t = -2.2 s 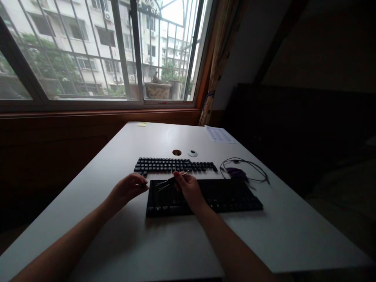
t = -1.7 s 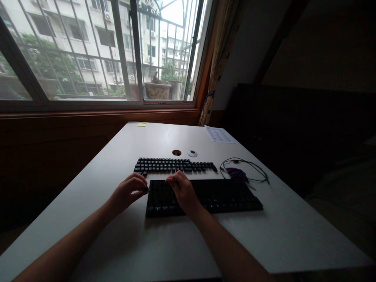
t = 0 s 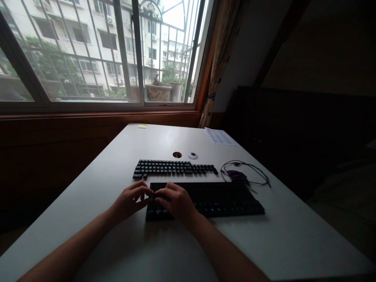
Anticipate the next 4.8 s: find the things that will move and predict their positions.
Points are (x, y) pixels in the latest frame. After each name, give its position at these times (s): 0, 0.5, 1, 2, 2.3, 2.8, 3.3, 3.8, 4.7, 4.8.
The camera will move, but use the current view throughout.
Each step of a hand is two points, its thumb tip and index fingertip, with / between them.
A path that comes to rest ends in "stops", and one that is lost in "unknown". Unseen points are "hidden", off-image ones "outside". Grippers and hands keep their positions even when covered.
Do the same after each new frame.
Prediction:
small black keycap: (152, 195) (157, 181) (151, 178) (148, 175) stops
left hand: (150, 198)/(153, 195) (137, 186)/(138, 186) (134, 182)/(137, 179) (141, 186)/(145, 174) stops
right hand: (156, 200)/(156, 195) (158, 182)/(158, 180) (152, 180)/(153, 177) (153, 179)/(150, 177) stops

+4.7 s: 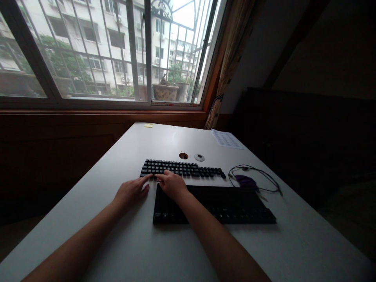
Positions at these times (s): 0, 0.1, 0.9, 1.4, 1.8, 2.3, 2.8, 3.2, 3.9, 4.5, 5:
wire keycap puller: (160, 183) (160, 182) (186, 180) (186, 193) (184, 195) (193, 191) (180, 201) (180, 198) (201, 189) (190, 191) hidden
small black keycap: hidden hidden hidden hidden hidden hidden (168, 212) (166, 208) (170, 199) (173, 192) (175, 195)
left hand: (146, 186)/(151, 175) (146, 186)/(151, 175) (156, 205)/(159, 204) (158, 220)/(160, 215) (158, 218)/(161, 216) (159, 218)/(160, 215) (162, 212)/(169, 207) (162, 209)/(167, 206) (177, 211)/(182, 208) (173, 198)/(172, 194) (174, 199)/(173, 192)
right hand: (159, 180)/(156, 176) (159, 180)/(156, 176) (183, 179)/(182, 187) (180, 196)/(186, 201) (179, 195)/(185, 203) (188, 188)/(191, 198) (181, 191)/(182, 197) (181, 190)/(182, 195) (208, 178)/(203, 185) (188, 192)/(182, 190) (179, 201)/(176, 194)

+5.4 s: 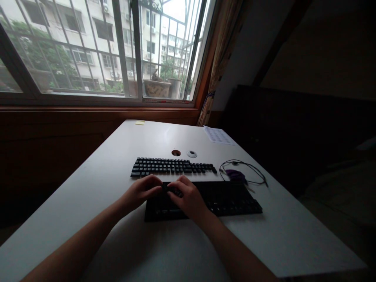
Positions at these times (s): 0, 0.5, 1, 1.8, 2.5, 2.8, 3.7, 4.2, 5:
small black keycap: (165, 187) (156, 174) (153, 175) stops
left hand: (161, 189)/(161, 187) (139, 174)/(141, 174) (142, 175)/(145, 174) stops
right hand: (170, 193)/(169, 188) (158, 176)/(156, 172) (155, 177)/(155, 174) (156, 178)/(152, 174) (155, 179)/(151, 175) (156, 178)/(152, 174) (155, 176)/(154, 172) (155, 178)/(152, 175) (157, 179)/(153, 175)

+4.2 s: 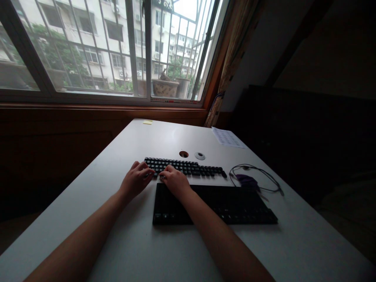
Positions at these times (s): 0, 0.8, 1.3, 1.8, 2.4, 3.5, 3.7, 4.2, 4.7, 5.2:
wire keycap puller: hidden hidden hidden hidden hidden (197, 178) (198, 189) (198, 192) (198, 196) (193, 198)
left hand: (152, 174)/(154, 174) (152, 175)/(155, 174) (153, 177)/(156, 174) (153, 176)/(156, 175) (153, 177)/(156, 174) (162, 194)/(162, 196) (164, 200)/(163, 204) (165, 201)/(161, 206) (172, 207)/(179, 205) (177, 210)/(182, 209)
right hand: (162, 179)/(160, 176) (164, 180)/(161, 176) (163, 179)/(160, 175) (163, 179)/(159, 175) (164, 179)/(159, 174) (195, 175)/(193, 186) (193, 188)/(198, 199) (194, 188)/(195, 198) (195, 189)/(194, 197) (194, 188)/(192, 195)

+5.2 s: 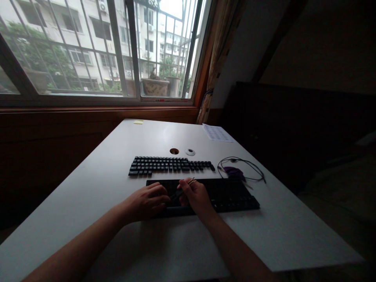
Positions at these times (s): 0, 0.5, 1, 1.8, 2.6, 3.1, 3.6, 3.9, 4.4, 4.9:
wire keycap puller: (180, 191) (180, 189) (181, 188) (192, 187) hidden hidden hidden hidden hidden hidden
small black keycap: (169, 203) (166, 196) (164, 196) (159, 184) (163, 188) (159, 174) (156, 174) (156, 174) stops
left hand: (166, 204)/(170, 203) (162, 199)/(164, 198) (164, 197)/(166, 194) (157, 189)/(160, 180) (159, 192)/(160, 184) (137, 171)/(140, 169) (141, 173)/(144, 173) (143, 175)/(148, 173) (146, 178)/(151, 173) (145, 176)/(149, 170)
right hand: (181, 181)/(180, 189) (184, 178)/(180, 187) (186, 177)/(182, 184) (188, 182)/(183, 187) (169, 192)/(168, 187) (160, 175)/(160, 173) (158, 176)/(158, 173) (160, 174)/(157, 173) (158, 176)/(154, 173) (158, 176)/(154, 172)

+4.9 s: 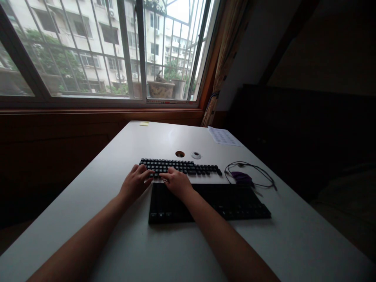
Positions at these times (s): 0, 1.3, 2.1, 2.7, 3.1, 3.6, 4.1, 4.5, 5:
wire keycap puller: hidden hidden hidden (168, 174) (195, 173) (198, 193) (202, 191) (202, 194) (198, 197)
left hand: (151, 178)/(155, 173) (154, 178)/(157, 174) (154, 178)/(156, 175) (154, 177)/(156, 172) (151, 176)/(153, 176) (159, 197)/(158, 202) unknown
right hand: (164, 179)/(160, 175) (164, 179)/(160, 175) (164, 179)/(159, 175) (166, 172)/(163, 168) (193, 168)/(193, 182) (188, 189)/(197, 204) (195, 184)/(195, 197) (196, 186)/(194, 198) (189, 191)/(188, 201)

